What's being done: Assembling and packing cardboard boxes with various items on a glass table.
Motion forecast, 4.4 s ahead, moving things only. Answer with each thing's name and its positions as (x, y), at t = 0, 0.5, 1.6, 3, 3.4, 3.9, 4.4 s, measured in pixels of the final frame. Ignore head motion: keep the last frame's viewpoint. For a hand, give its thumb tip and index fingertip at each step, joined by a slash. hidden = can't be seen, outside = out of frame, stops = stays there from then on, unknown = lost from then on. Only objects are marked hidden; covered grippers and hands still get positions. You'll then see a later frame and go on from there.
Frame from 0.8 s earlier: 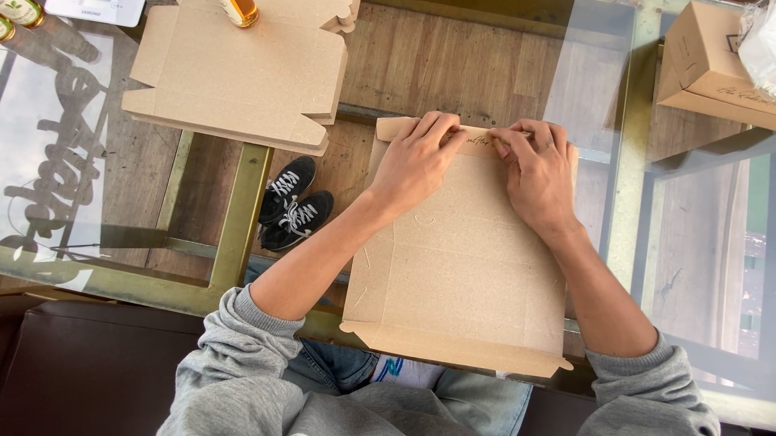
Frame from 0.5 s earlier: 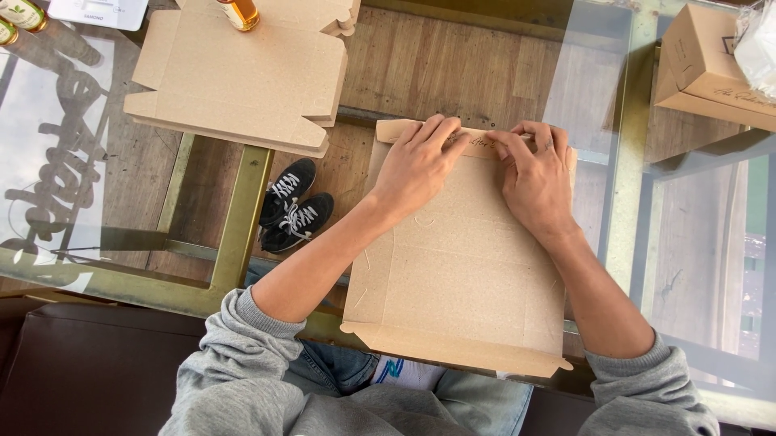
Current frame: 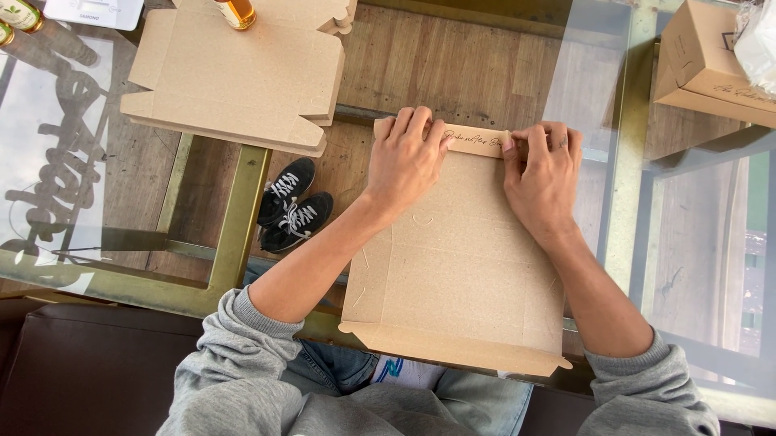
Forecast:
left hand: (445, 140)/(435, 136) (441, 145)/(450, 140) (442, 149)/(462, 144) (436, 145)/(445, 142) (436, 145)/(447, 137) stops
right hand: (509, 137)/(518, 140) (507, 149)/(490, 137) (506, 153)/(484, 141) (514, 149)/(497, 136) stops

